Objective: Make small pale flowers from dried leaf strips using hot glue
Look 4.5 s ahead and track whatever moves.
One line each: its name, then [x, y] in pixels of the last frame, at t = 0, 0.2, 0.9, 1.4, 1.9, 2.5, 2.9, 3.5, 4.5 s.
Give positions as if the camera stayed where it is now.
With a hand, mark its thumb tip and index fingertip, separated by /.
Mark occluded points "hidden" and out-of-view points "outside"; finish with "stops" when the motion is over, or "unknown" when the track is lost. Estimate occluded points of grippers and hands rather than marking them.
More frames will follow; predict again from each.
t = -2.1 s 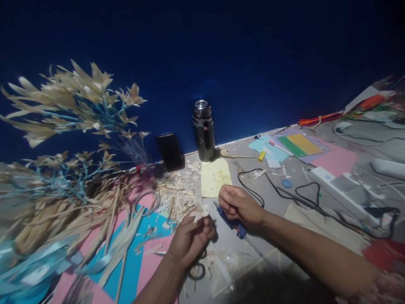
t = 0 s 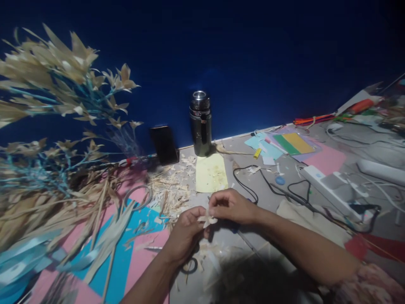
small pale dried-leaf flower: [207, 220] [209, 222] [208, 218] [207, 212] [190, 204] [184, 204] [190, 209] [200, 240] [206, 214]
left hand: [213, 219]/[210, 222] [214, 222]/[212, 224] [213, 218]/[207, 223] [208, 215]/[206, 213] [195, 205]/[189, 204] [193, 210]/[183, 203] [196, 209]/[191, 208] [204, 244]/[207, 237] [208, 218]/[203, 215]
right hand: [206, 214]/[211, 214] [209, 218]/[213, 217] [208, 203]/[212, 213] [210, 215]/[215, 214] [210, 205]/[213, 207] [210, 205]/[210, 207] [208, 202]/[210, 208] [208, 252]/[188, 215] [209, 212]/[206, 205]

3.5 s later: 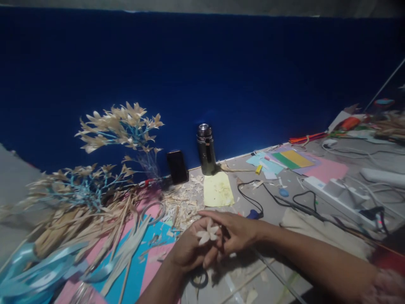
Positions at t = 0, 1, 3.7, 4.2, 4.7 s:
small pale dried-leaf flower: [208, 234] [213, 216] hidden hidden hidden
blue hot glue gun: [253, 216] [253, 216] [235, 226] [241, 204] [242, 208]
left hand: [212, 234]/[215, 235] [215, 217]/[211, 220] unknown
right hand: [218, 256]/[198, 220] [215, 210]/[213, 209] [251, 224]/[242, 220] [253, 209]/[245, 206] [256, 205]/[249, 206]

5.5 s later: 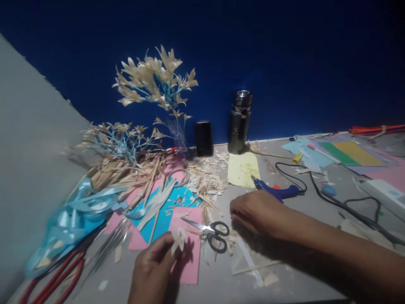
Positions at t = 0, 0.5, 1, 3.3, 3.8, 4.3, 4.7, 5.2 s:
small pale dried-leaf flower: [179, 241] [174, 247] hidden [188, 239] stops
left hand: [184, 241]/[183, 243] [168, 248]/[172, 254] [98, 236]/[95, 263] [32, 254]/[40, 255] unknown
right hand: [235, 214]/[238, 219] [241, 219]/[246, 228] [240, 217]/[245, 226] [194, 229]/[193, 239] [196, 227]/[199, 235] [193, 224]/[193, 233] [157, 235]/[152, 232] [169, 170]/[154, 177]

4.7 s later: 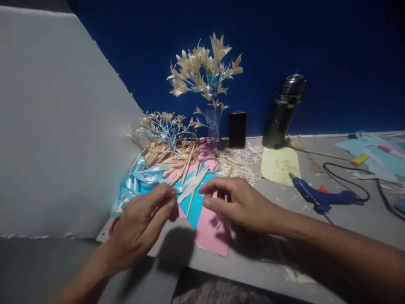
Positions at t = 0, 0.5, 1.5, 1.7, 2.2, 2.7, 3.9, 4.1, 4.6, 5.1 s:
white tape roll: [210, 165] [210, 165] [210, 165] [210, 165] [210, 165] [211, 162] [245, 178] [247, 177] [238, 179] [237, 181]
left hand: [174, 202]/[176, 219] [236, 145]/[223, 170] [277, 147]/[262, 156] [221, 128]/[214, 139] [177, 168]/[180, 168] [214, 166]/[214, 169] [229, 165]/[235, 170] [240, 178]/[238, 184] [252, 191]/[252, 194] [248, 196]/[248, 204]
right hand: [205, 204]/[201, 201] [234, 147]/[219, 152] [316, 133]/[309, 147] [325, 149]/[333, 171] [277, 189]/[275, 199] [275, 193]/[269, 197] [263, 188]/[259, 190] [262, 180]/[255, 179] [260, 187]/[256, 187] [266, 185]/[268, 195]

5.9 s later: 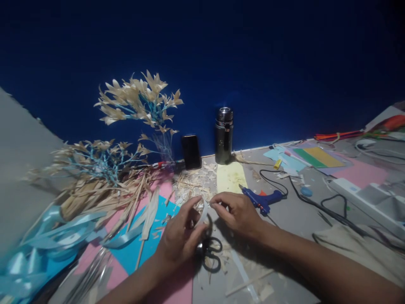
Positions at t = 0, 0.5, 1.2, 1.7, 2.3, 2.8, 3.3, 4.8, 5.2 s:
black-handled scissors: [207, 252] [207, 252] [207, 252] [207, 252] [202, 251] [204, 237] [207, 212] [208, 218] [207, 223]
white tape roll: [200, 219] [199, 222] [201, 215] [198, 223] [177, 210] [162, 201] [164, 213] hidden [143, 223]
left hand: [202, 222]/[200, 199] [206, 229]/[205, 202] [206, 229]/[203, 195] [206, 243]/[206, 206] [184, 205]/[187, 198] [166, 192]/[172, 188] [170, 195]/[177, 201] unknown
right hand: [215, 204]/[210, 208] [213, 210]/[210, 208] [215, 204]/[213, 208] [215, 200]/[217, 206] [210, 269]/[220, 252] [219, 244]/[216, 249] [210, 221]/[217, 227] [215, 228]/[220, 227] [217, 232]/[219, 232]

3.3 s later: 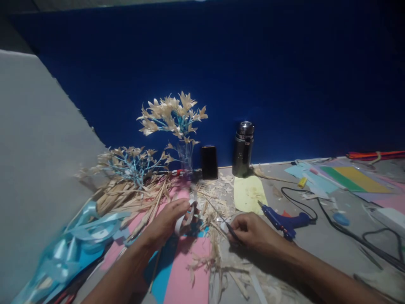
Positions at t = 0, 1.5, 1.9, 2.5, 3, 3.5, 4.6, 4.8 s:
black-handled scissors: [227, 226] [227, 233] [225, 239] [236, 219] [233, 222] [251, 240] hidden hidden
white tape roll: [185, 221] hidden [163, 228] stops
short piece of white tape: hidden hidden [205, 229] [211, 226] [202, 206] [177, 202] [226, 234] [233, 237]
right hand: [229, 236]/[236, 244] [233, 246]/[239, 245] [236, 251]/[238, 250] [237, 229]/[252, 233] [235, 237]/[245, 246] [254, 253]/[269, 248] [232, 237]/[231, 235] [228, 236]/[233, 236]

